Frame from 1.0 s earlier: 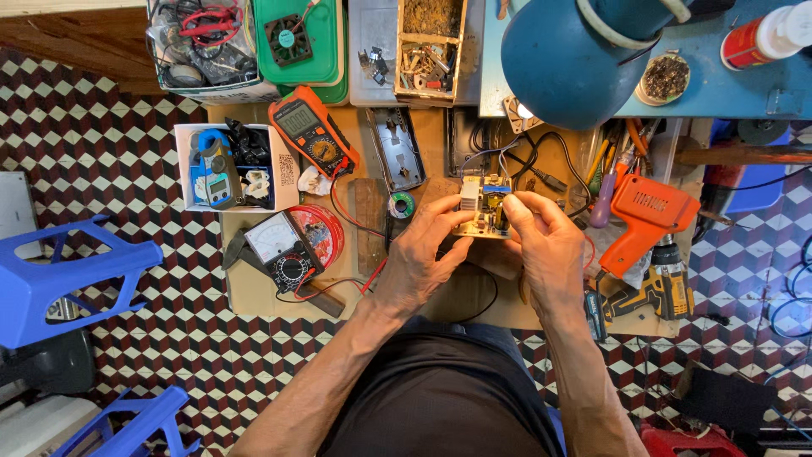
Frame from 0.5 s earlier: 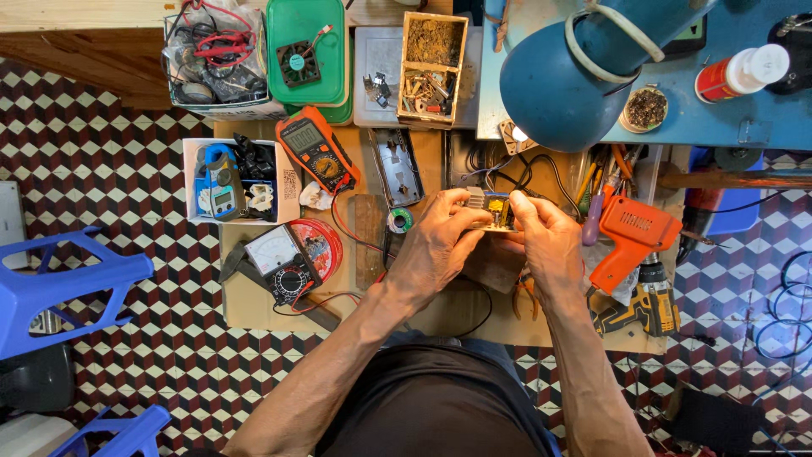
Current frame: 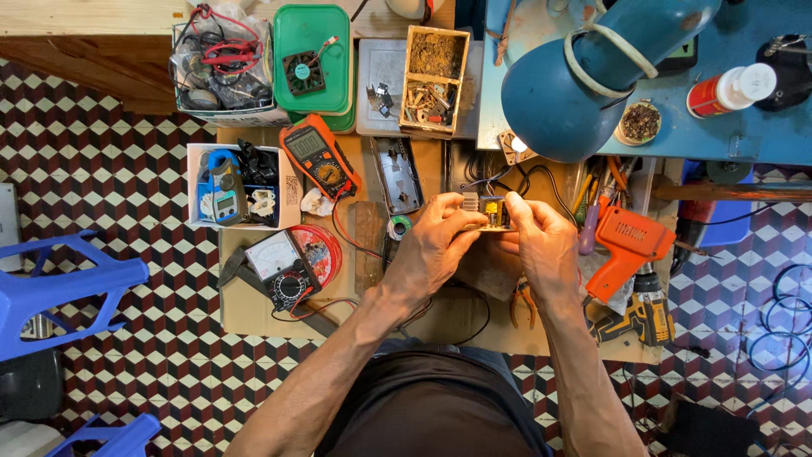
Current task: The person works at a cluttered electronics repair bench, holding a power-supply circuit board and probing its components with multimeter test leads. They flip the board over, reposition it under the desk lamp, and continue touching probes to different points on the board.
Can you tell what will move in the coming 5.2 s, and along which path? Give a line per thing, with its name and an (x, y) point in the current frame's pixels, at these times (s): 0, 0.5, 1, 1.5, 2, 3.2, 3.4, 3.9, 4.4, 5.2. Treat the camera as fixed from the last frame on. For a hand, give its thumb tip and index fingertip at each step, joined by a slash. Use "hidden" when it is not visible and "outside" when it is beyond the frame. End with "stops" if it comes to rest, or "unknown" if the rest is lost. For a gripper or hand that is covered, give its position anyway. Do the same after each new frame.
green power-supply circuit board: (487, 213) (455, 208) (458, 238) (461, 236) (463, 236) (475, 230) stops
left hand: (475, 235)/(480, 217) (410, 218)/(415, 209) (418, 244)/(422, 239) (422, 238)/(435, 240) (426, 235)/(438, 237) (411, 233)/(419, 226) (428, 259)/(450, 270) (524, 350)/(547, 379) (431, 266)/(446, 251) (443, 253)/(473, 255)
right hand: (516, 196)/(506, 203) (531, 220)/(516, 214) (509, 244)/(504, 232) (514, 241)/(509, 229) (515, 241)/(511, 228) (497, 273)/(519, 236) (522, 300)/(545, 269) (565, 294)/(512, 258) (468, 346)/(514, 306) (489, 421)/(508, 343)

